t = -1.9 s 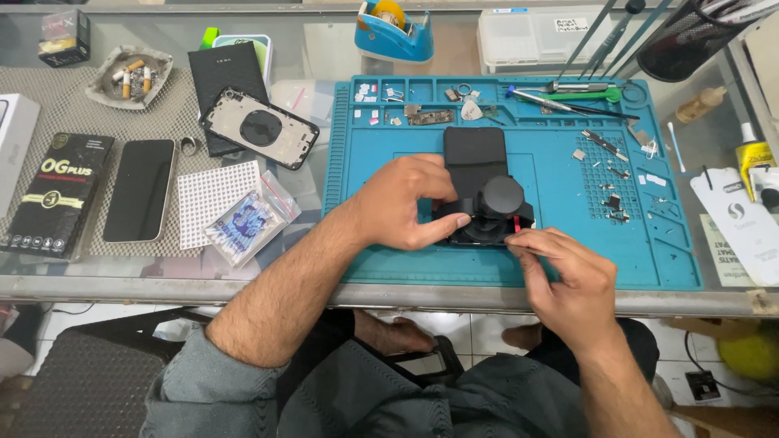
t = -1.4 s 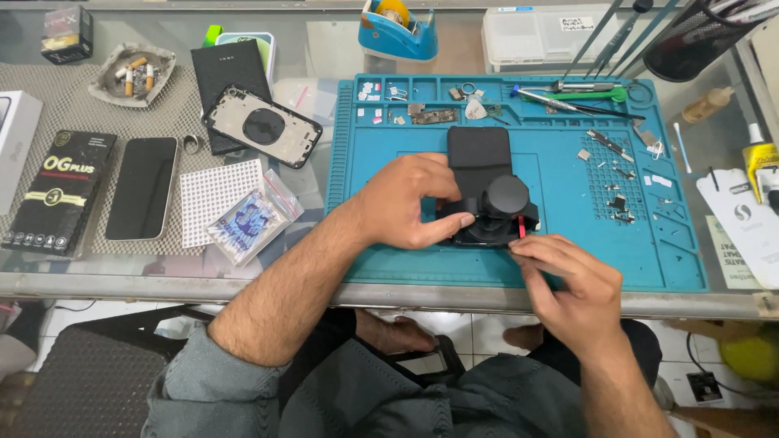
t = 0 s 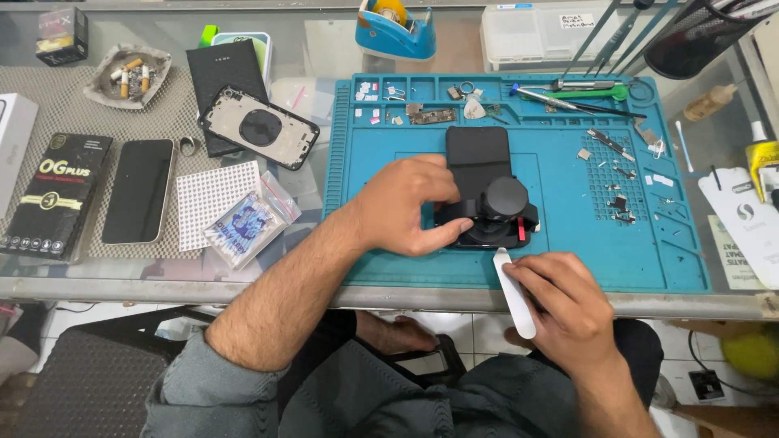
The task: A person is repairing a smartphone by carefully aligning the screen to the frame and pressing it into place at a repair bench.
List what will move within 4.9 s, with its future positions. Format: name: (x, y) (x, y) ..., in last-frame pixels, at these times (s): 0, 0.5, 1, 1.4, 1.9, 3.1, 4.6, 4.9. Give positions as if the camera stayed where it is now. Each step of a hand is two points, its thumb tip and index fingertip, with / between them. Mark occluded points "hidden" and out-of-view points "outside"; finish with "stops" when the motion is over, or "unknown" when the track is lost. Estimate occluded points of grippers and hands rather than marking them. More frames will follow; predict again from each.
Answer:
flat metal pry tool: (514, 293) (516, 293) (519, 294) (508, 294) (488, 290) (479, 282) stops
left hand: (467, 226)/(446, 217) (430, 218)/(425, 193) (514, 305)/(523, 296) (509, 299)/(513, 289) (486, 288)/(494, 283) (482, 281)/(480, 278) (488, 284)/(486, 270) (482, 290)/(489, 269)
right hand: (503, 294)/(509, 268) (502, 325)/(511, 267) (518, 281)/(511, 263) (508, 275)/(508, 263) (501, 274)/(499, 260) (539, 238)/(538, 213) (512, 245)/(518, 242) (501, 228)/(505, 224)

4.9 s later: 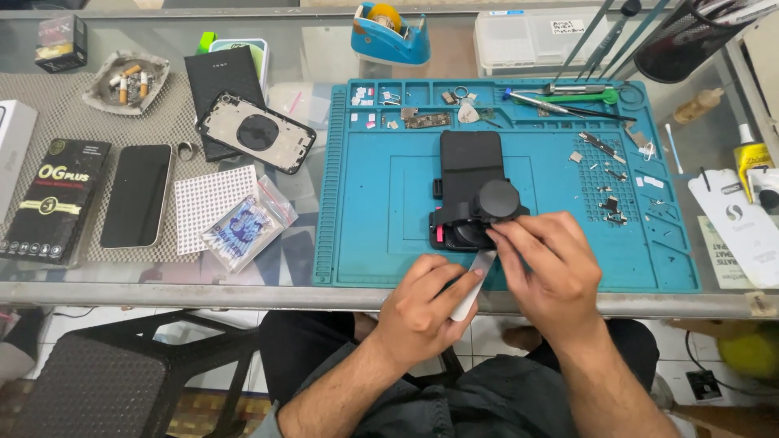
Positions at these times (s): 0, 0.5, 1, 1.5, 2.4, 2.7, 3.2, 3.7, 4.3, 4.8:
left hand: (475, 292)/(480, 271) (480, 290)/(480, 274) (486, 329)/(480, 273) (489, 334)/(478, 271) (481, 326)/(474, 272) (454, 236)/(447, 203) (484, 214)/(481, 191) (484, 209)/(480, 187) stops
right hand: (493, 231)/(496, 227) (520, 225)/(530, 201) (482, 220)/(488, 178) (519, 231)/(458, 212) (545, 195)/(513, 162) (506, 219)/(495, 197) (501, 214)/(492, 195) (535, 158)/(540, 129) (456, 158)/(481, 126) (466, 164)/(480, 131)

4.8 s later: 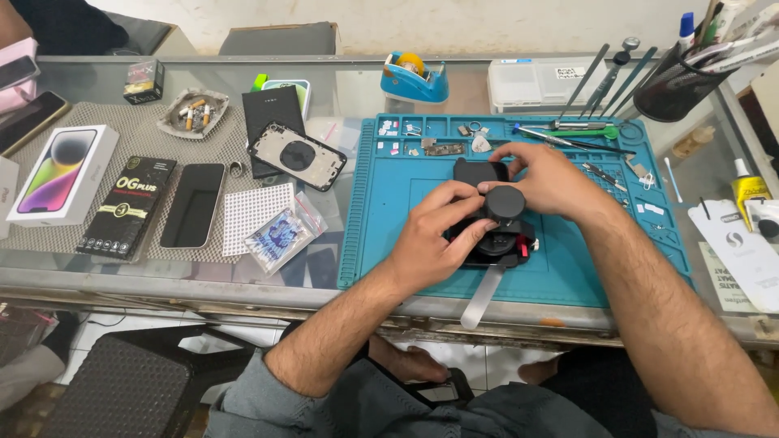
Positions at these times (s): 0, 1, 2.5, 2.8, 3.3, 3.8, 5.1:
black smartphone: (482, 204) (489, 217) (496, 254) (493, 259) (502, 274) (505, 298) (549, 311)
black suction clamp with round knob: (498, 226) (504, 224) (506, 225) (507, 226) (511, 223) (515, 221) (355, 90)
flat metal pry tool: (483, 296) (482, 302) (495, 334) (491, 338) (521, 364) (516, 404) (585, 431)
left hand: (493, 220)/(489, 201) (498, 216)/(494, 199) (504, 211)/(504, 196) (506, 209)/(504, 195) (507, 207)/(504, 192) (510, 206)/(512, 196) (352, 57)/(354, 55)
right hand: (480, 187)/(493, 160) (522, 267)/(513, 274) (514, 265)/(502, 265) (512, 262)/(502, 268) (516, 272)/(506, 265) (520, 307)/(509, 288) (578, 328)/(585, 310)

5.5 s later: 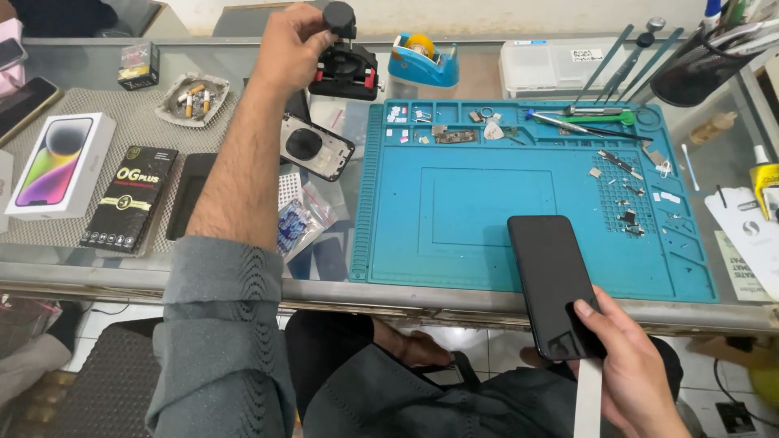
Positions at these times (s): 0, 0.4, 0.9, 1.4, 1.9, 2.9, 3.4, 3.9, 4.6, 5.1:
black smartphone: (555, 286) (549, 282) (545, 231) (499, 154) (481, 161) (498, 208) (503, 194) (508, 194) (496, 203) (492, 208)
flat metal pry tool: (588, 402) (583, 397) (585, 343) (526, 242) (480, 253) (460, 217) (521, 171) (534, 149) (507, 193) (489, 217)
left hand: (335, 35)/(341, 28) (332, 50)/(337, 41) (442, 94)/(428, 75) (464, 115)/(514, 138) (444, 119)/(493, 138) (477, 136)/(503, 197) (470, 166)/(489, 138) (501, 196)/(521, 160) (501, 192)/(507, 193) (485, 199)/(491, 205)
right hand: (582, 302)/(588, 288) (580, 297)/(581, 280) (586, 237)/(575, 225) (530, 154)/(507, 161) (518, 175)/(498, 166) (505, 250)/(470, 176) (503, 241)/(501, 160) (499, 242)/(500, 155) (482, 252)/(492, 160) (483, 253)/(490, 149)

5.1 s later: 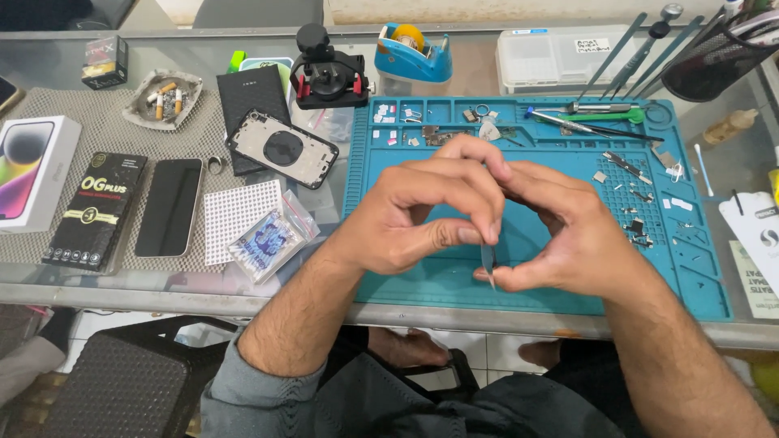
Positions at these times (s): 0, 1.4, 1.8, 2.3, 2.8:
black smartphone: (492, 237) (489, 196) (489, 196) (491, 199) (495, 205)
flat metal pry tool: (488, 259) hidden hidden (491, 186) (491, 186)
left hand: (484, 236)/(490, 241) (506, 180)/(491, 138) (505, 183)/(486, 131) (509, 194)/(489, 124) (515, 207)/(496, 128)
right hand: (482, 278)/(490, 165) (481, 271)/(483, 224) (496, 266)/(486, 236) (505, 274)/(488, 256) (507, 269)/(517, 218)

